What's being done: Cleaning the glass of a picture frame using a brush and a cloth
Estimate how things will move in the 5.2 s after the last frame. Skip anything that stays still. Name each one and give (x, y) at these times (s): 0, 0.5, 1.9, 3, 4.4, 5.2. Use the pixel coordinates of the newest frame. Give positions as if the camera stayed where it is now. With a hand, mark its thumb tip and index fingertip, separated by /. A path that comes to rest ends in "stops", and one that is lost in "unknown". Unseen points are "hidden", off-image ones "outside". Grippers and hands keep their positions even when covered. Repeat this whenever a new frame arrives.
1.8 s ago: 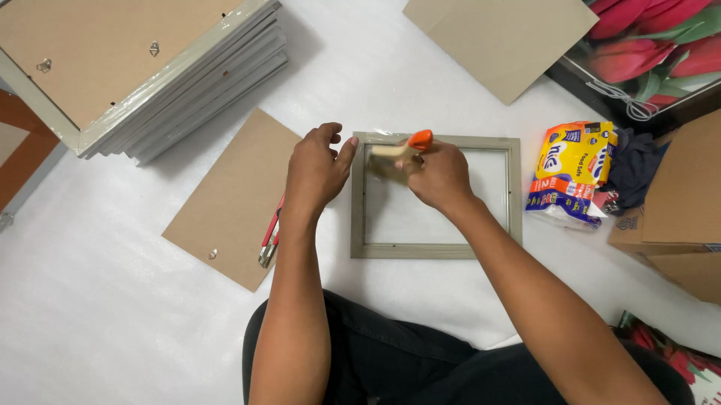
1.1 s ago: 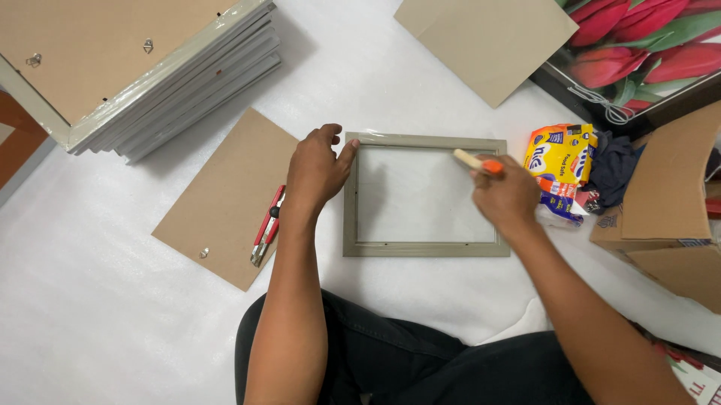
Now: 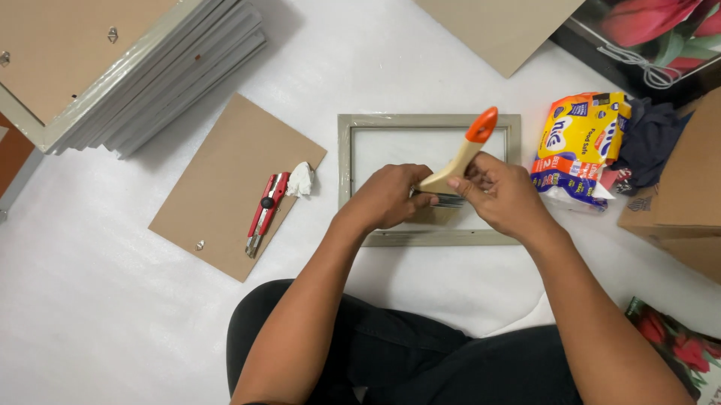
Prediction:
wooden paintbrush with orange tip: (453, 173) (395, 169) (413, 121) (490, 185) (510, 186) (514, 148)
left hand: (427, 202)/(430, 188) (374, 195)/(378, 189) (404, 150)/(402, 133) (406, 158)/(393, 131) (395, 159)/(385, 139) (392, 155)/(382, 135)
right hand: (455, 182)/(457, 172) (469, 178)/(469, 164) (470, 174)/(473, 145) (497, 196)/(512, 185) (525, 195)/(523, 182) (519, 161)/(516, 142)

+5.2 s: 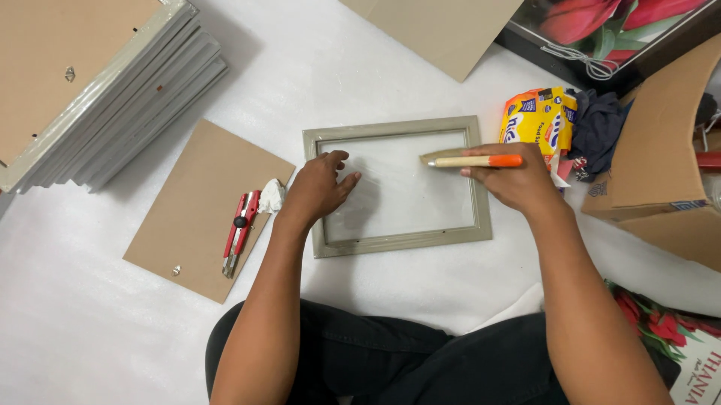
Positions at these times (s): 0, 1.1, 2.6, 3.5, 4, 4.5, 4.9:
wooden paintbrush with orange tip: (464, 161) (445, 206) (359, 227) (375, 166) (387, 168) (390, 212) (375, 165)
left hand: (352, 178)/(343, 159) (349, 178)/(339, 160) (366, 204)/(363, 178) (354, 143)/(360, 163) (363, 180)/(352, 160) (352, 212)/(368, 190) (356, 162)/(370, 149)
right hand: (470, 172)/(465, 155) (457, 217)/(456, 216) (413, 195)/(404, 191) (408, 202)/(406, 138) (390, 181)/(382, 163) (395, 220)/(401, 227) (392, 205)/(388, 151)

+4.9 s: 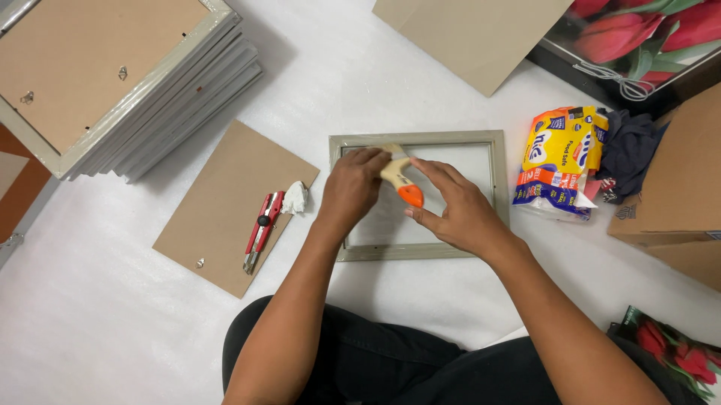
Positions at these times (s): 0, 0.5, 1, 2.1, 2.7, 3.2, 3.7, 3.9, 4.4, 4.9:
wooden paintbrush with orange tip: (395, 174) (369, 225) (358, 186) (380, 186) (422, 200) (425, 178) (450, 198) (462, 199) (478, 139) (474, 169)
left hand: (377, 170)/(391, 158) (354, 235)/(375, 221) (340, 192)/(360, 170) (373, 206)/(372, 204) (409, 223)/(407, 220) (376, 211)/(380, 185) (376, 201)/(375, 179) stops
right hand: (410, 215)/(410, 161) (424, 199)/(419, 176) (430, 192)/(426, 172) (423, 201)/(419, 180) (430, 200)/(427, 194) (427, 180)/(437, 180) (453, 202)/(460, 204) (467, 194)/(475, 203) (490, 153)/(485, 141) (485, 171)/(481, 164)

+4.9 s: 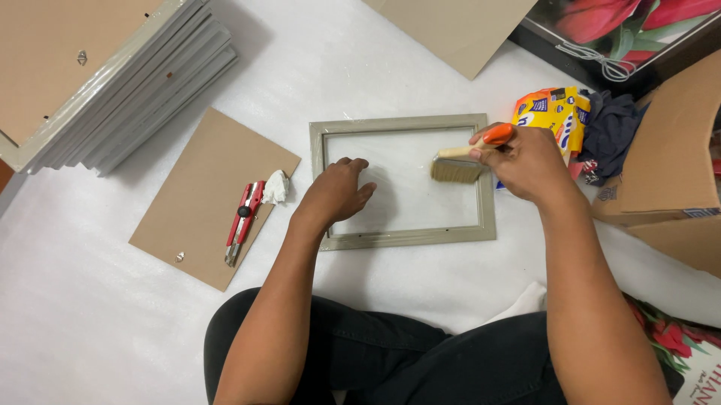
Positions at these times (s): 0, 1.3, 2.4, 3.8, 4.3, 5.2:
wooden paintbrush with orange tip: (467, 155) (469, 160) (456, 215) (405, 205) (390, 177) (389, 200)
left hand: (368, 188)/(363, 167) (368, 187)/(360, 167) (365, 185)/(359, 164) (355, 177)/(350, 154) (343, 171)/(342, 150) (363, 172)/(364, 148)
right hand: (479, 158)/(475, 150) (485, 170)/(480, 154) (470, 218)/(459, 210) (409, 223)/(407, 216) (396, 203)/(386, 188) (397, 212)/(386, 198)

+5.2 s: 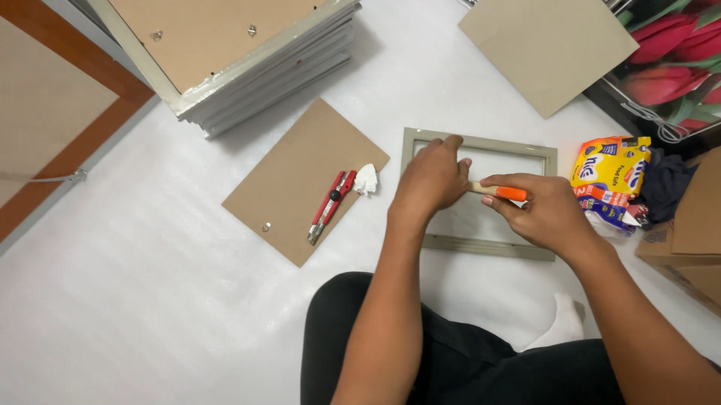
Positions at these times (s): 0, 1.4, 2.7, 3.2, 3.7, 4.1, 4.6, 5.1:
wooden paintbrush with orange tip: (487, 189) (478, 220) (482, 194) (512, 149) (574, 155) (499, 176) (532, 178) (494, 185)
left hand: (462, 163)/(457, 145) (443, 148)/(435, 135) (435, 146)/(429, 132) (439, 151)/(435, 136) (448, 155)/(443, 143) (453, 153)/(447, 142) (446, 144)/(446, 133) (445, 145)/(445, 133)
right hand: (491, 201)/(486, 187) (485, 227)/(480, 224) (484, 197)/(483, 196) (512, 144)/(519, 147) (585, 147)/(592, 157) (492, 184)/(496, 183) (546, 168)/(538, 174) (494, 188)/(493, 195)

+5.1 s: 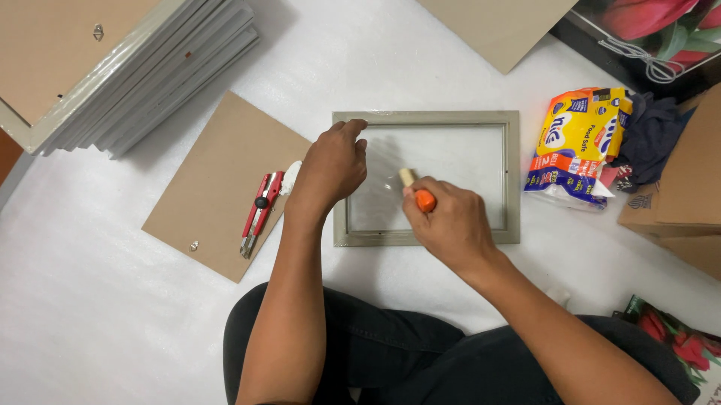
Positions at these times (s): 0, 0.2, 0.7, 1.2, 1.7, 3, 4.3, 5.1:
wooden paintbrush with orange tip: (412, 187) (406, 199) (481, 185) (432, 189) (484, 145) (298, 76) (425, 96) (425, 96)
dark navy cloth: (652, 137) (652, 137) (652, 137) (652, 137) (652, 137) (652, 137) (697, 181) outside
left hand: (356, 146)/(361, 128) (350, 144)/(360, 129) (349, 147)/(363, 130) (347, 147)/(357, 132) (403, 161)/(382, 151) (299, 98)/(244, 107) outside outside
right hand: (410, 192)/(414, 198) (410, 199)/(408, 194) (474, 187)/(484, 196) (439, 188)/(435, 180) (510, 121)/(501, 129) (703, 129)/(700, 117) outside outside

